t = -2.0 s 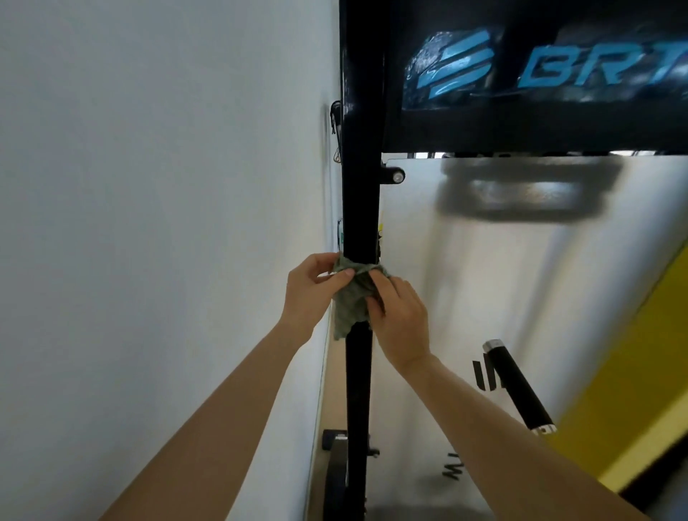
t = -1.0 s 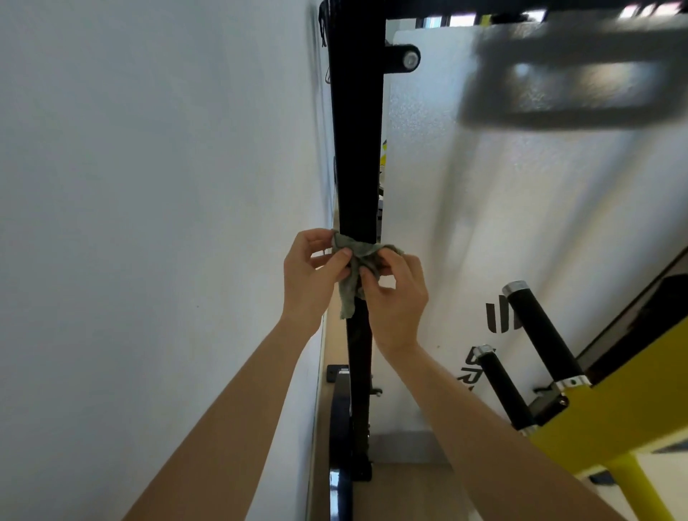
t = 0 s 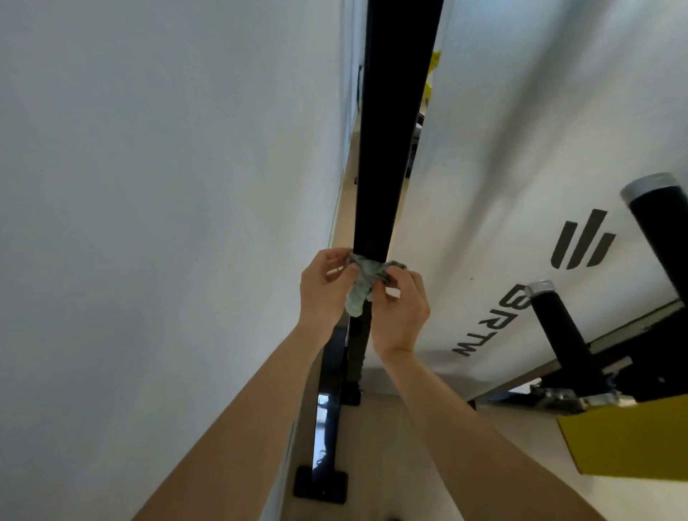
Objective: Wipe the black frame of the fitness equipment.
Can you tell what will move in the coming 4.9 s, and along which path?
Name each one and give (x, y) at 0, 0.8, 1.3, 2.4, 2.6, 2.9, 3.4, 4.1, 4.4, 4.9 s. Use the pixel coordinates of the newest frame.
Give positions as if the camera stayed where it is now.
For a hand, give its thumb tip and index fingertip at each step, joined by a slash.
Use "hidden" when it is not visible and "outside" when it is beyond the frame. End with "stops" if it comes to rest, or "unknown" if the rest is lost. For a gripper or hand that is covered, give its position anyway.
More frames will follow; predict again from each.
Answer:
green cleaning cloth: (364, 279) (354, 346) (352, 372) (331, 403) (333, 397) (334, 389) (335, 371) (331, 396) (329, 413) (326, 445)
left hand: (352, 266)/(349, 255) (349, 336)/(346, 331) (346, 365)/(346, 360) (329, 408)/(325, 398) (336, 406)/(330, 389) (338, 393)/(330, 377) (342, 377)/(339, 354) (327, 399)/(329, 381) (327, 418)/(323, 404) (323, 447)/(319, 444)
right hand: (380, 279)/(384, 271) (366, 340)/(366, 337) (363, 369)/(363, 367) (341, 403)/(339, 389) (343, 400)/(339, 387) (343, 395)/(343, 379) (340, 395)/(345, 371) (338, 399)/(336, 385) (338, 411)/(339, 403) (333, 444)/(337, 441)

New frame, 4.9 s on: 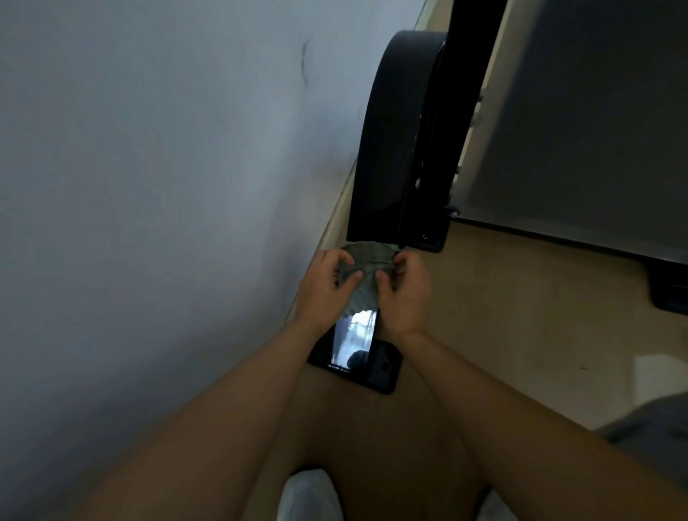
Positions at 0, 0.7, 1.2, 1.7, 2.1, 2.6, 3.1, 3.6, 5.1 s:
green cleaning cloth: (367, 272) (360, 350) (372, 280) (403, 245) (450, 171) (407, 251) (425, 183) (423, 199) (425, 174)
left hand: (361, 274)/(352, 266) (347, 346)/(344, 346) (368, 271)/(359, 253) (400, 232)/(406, 219) (392, 194)/(406, 156) (374, 241)/(396, 171) (377, 242)/(396, 168) (378, 242)/(397, 169) (386, 235)/(400, 168)
right hand: (382, 274)/(391, 265) (370, 351)/(378, 346) (383, 283)/(391, 277) (408, 229)/(407, 220) (460, 151)/(460, 143) (408, 265)/(400, 227) (428, 160)/(420, 151) (444, 157)/(418, 168) (444, 121)/(412, 143)

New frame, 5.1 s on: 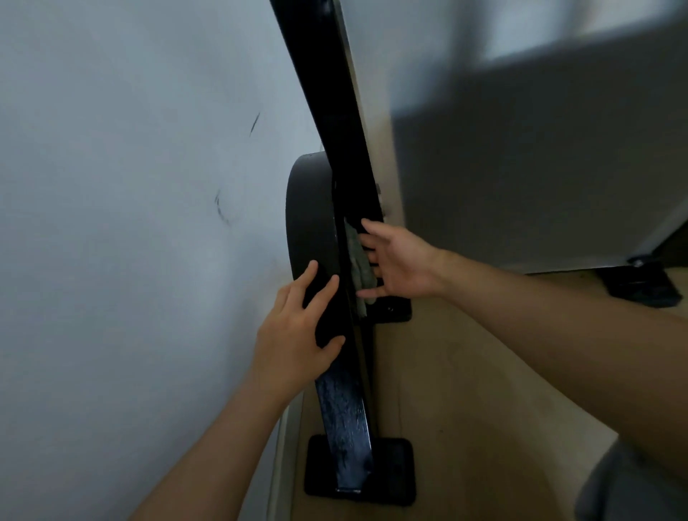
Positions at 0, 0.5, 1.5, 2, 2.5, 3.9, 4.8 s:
green cleaning cloth: (360, 269) (373, 345) (381, 374) (383, 396) (373, 323) (370, 317) (383, 320)
left hand: (343, 340)/(333, 275) (347, 351)/(332, 276) (355, 357)/(335, 277) stops
right hand: (358, 223)/(340, 244) (368, 293)/(348, 324) (374, 324)/(358, 361) (371, 342)/(355, 380) (380, 296)/(369, 307) (383, 348)/(355, 328) (388, 304)/(380, 300)

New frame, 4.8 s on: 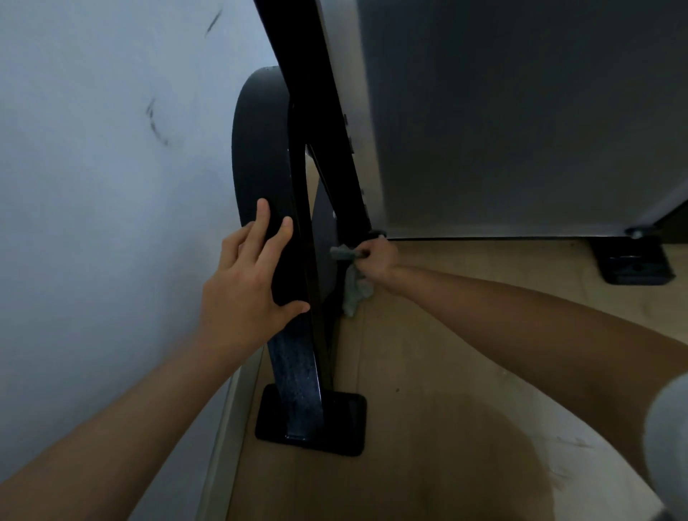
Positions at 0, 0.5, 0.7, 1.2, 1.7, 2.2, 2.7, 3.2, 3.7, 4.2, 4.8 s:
green cleaning cloth: (353, 276) (349, 295) (348, 328) (353, 285) (248, 213) (217, 176) (222, 219) (233, 255) (262, 364) (257, 344) (226, 199)
left hand: (307, 313)/(285, 221) (306, 316)/(286, 223) (305, 315)/(284, 223) (294, 254)/(285, 216) (236, 199)/(242, 195) (226, 188)/(225, 166) (186, 185)/(232, 207) (205, 225)/(248, 248) (250, 331)/(260, 350) (257, 317)/(265, 330) (199, 185)/(217, 186)
right hand: (359, 259)/(352, 254) (348, 274)/(343, 278) (344, 312)/(339, 312) (348, 270)/(338, 263) (279, 206)/(299, 174) (289, 245)/(260, 179) (297, 242)/(264, 173) (299, 243)/(268, 172) (297, 247)/(267, 176) (296, 244)/(265, 170) (268, 192)/(265, 139)

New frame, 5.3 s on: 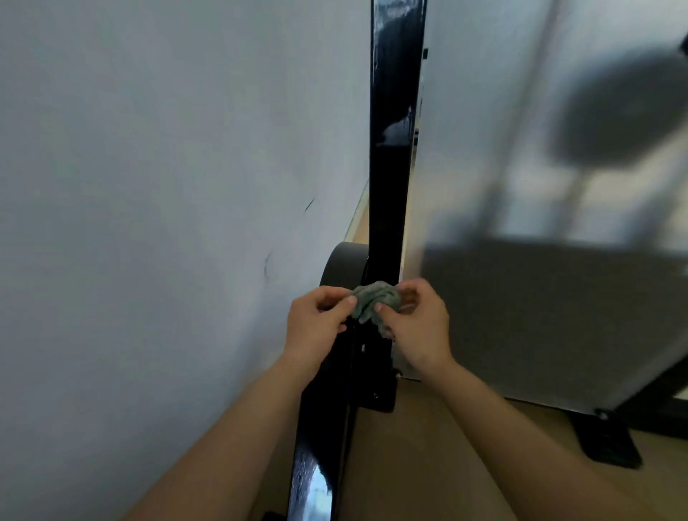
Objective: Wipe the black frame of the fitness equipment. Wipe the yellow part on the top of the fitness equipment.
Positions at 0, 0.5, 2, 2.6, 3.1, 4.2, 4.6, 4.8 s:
green cleaning cloth: (374, 303) (378, 205) hidden hidden hidden hidden hidden hidden
left hand: (354, 300)/(355, 296) (355, 185)/(359, 182) unknown
right hand: (379, 305)/(394, 294) (393, 218)/(396, 210) unknown

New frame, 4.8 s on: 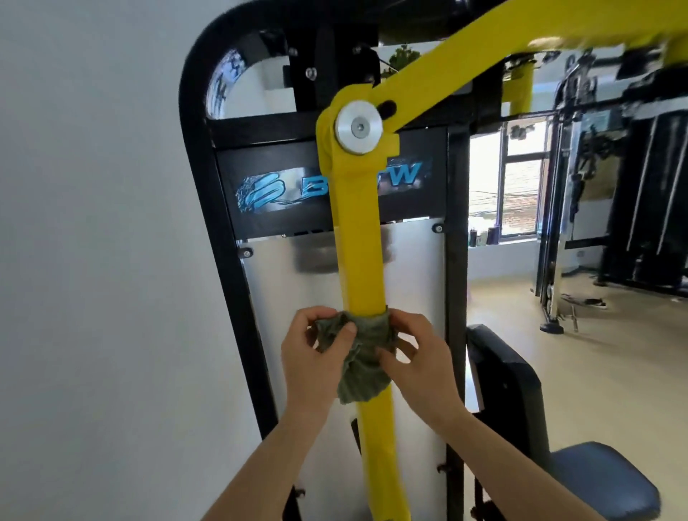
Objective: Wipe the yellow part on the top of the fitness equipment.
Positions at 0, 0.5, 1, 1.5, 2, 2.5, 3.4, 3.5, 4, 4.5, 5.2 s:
green cleaning cloth: (362, 353) (357, 242) (391, 92) (435, 96) (420, 105) (509, 45) (640, 37) (639, 38) (573, 33) (484, 51) (428, 91)
left hand: (348, 326)/(335, 315) (340, 216)/(330, 200) (355, 54)/(357, 43) (423, 94)/(413, 62) (405, 110)/(378, 103) (496, 64)/(501, 10) (628, 40)/outside (629, 40)/outside (567, 38)/outside (475, 73)/(458, 53) (400, 56)/(403, 51)
right hand: (378, 348)/(382, 319) (387, 211)/(384, 201) (424, 53)/(415, 51) (435, 85)/(429, 47) (416, 104)/(409, 64) (529, 61)/outside outside (680, 23)/outside (600, 41)/outside (507, 36)/outside (456, 104)/(468, 99)

